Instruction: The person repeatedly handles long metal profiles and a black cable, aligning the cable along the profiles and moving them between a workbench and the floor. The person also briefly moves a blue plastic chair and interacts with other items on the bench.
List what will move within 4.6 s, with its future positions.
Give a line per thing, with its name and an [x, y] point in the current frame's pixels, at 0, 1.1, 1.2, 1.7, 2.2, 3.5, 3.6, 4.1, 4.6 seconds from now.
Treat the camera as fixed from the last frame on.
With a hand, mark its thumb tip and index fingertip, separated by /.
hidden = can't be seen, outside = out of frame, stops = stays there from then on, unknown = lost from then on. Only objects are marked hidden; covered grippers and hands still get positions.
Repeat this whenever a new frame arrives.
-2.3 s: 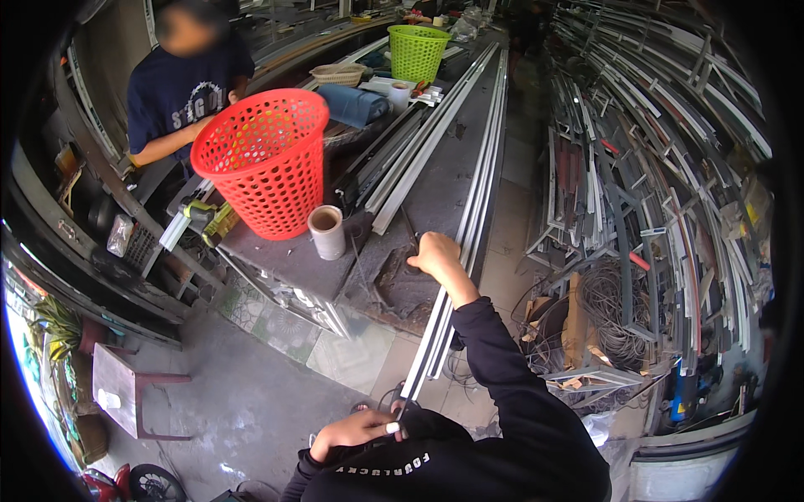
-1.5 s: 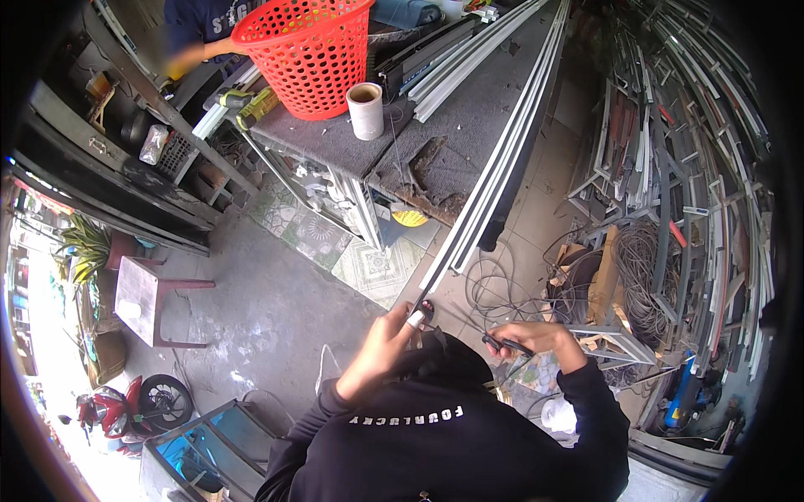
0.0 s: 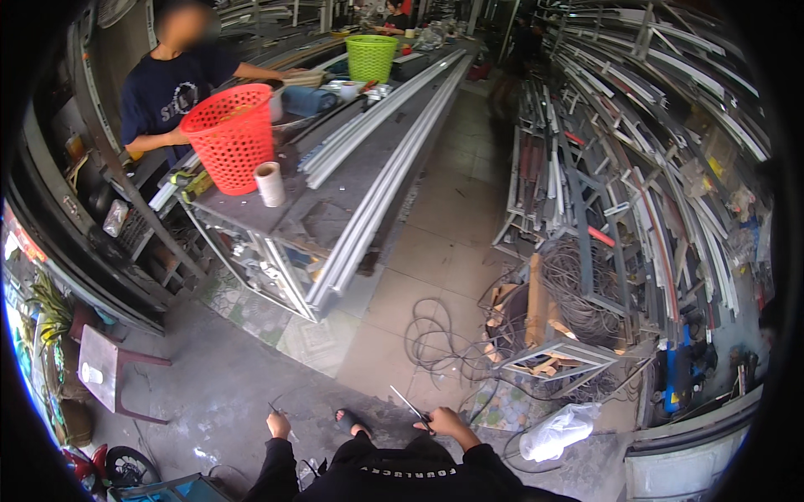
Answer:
black-handled scissors: [413, 409] [486, 452] [491, 445] [480, 328] [465, 263] [509, 124] [509, 105] [455, 55] [426, 57]
left hand: [284, 410]/[286, 413] [411, 405]/[408, 403] [350, 406]/[348, 406] [373, 356]/[373, 357] [382, 310]/[389, 316] [470, 118]/[468, 120] [478, 101]/[477, 102] [454, 58]/[457, 65] [445, 73]/[441, 75]
right hand: [415, 426]/[432, 429] [483, 454]/[486, 460] [491, 441]/[492, 446] [469, 325]/[480, 335] [458, 257]/[458, 267] [508, 126]/[512, 130] [508, 108]/[511, 112] [461, 57]/[460, 56] [451, 56]/[445, 54]

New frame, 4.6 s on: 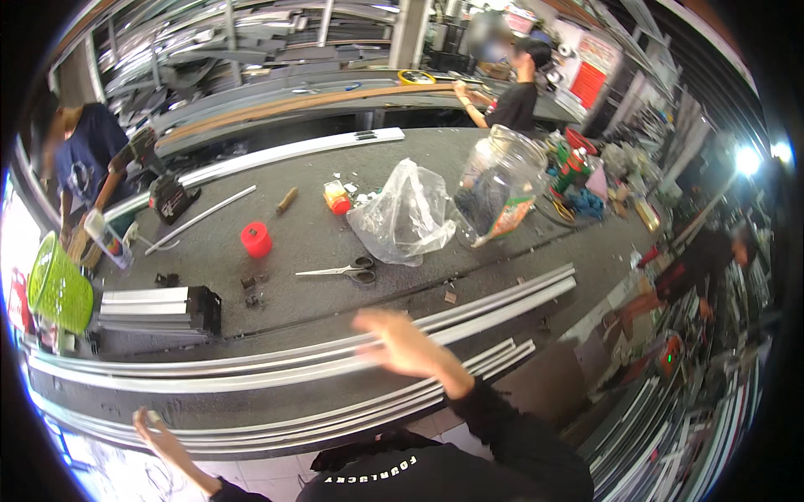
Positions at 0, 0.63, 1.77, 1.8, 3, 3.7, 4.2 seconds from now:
bundle of narrow white metal profiles: [314, 420] [253, 435] [274, 396] [277, 397] [369, 280] stops
bundle of wide white metal profiles: [289, 365] [289, 365] [254, 374] [260, 374] [368, 264] stops
left hand: [147, 413]/[141, 407] [116, 439]/[111, 441] [113, 363]/[100, 369] [113, 366]/[103, 374] [262, 330]/[237, 294] [616, 338]/[618, 338] [660, 256]/[659, 256]
right hand: [361, 351]/[361, 323] [447, 385]/[432, 361] [522, 307]/[536, 283] [530, 299]/[552, 278] [579, 359]/[569, 348] [642, 358]/[642, 353] [659, 326]/[659, 324]

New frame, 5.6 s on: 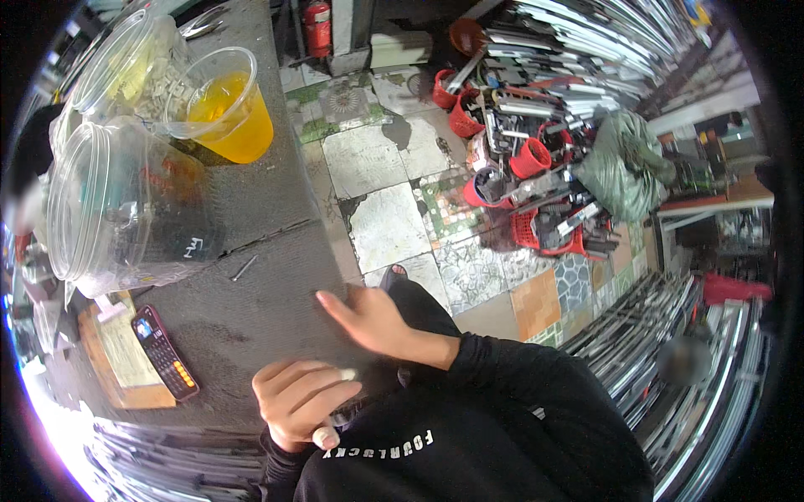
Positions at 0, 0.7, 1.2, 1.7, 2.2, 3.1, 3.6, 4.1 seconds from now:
left hand: [337, 446]/[350, 385] [398, 46]/[432, 69] outside outside outside outside outside outside
right hand: [322, 299]/[351, 314] [360, 154]/[366, 161] outside outside outside outside outside outside

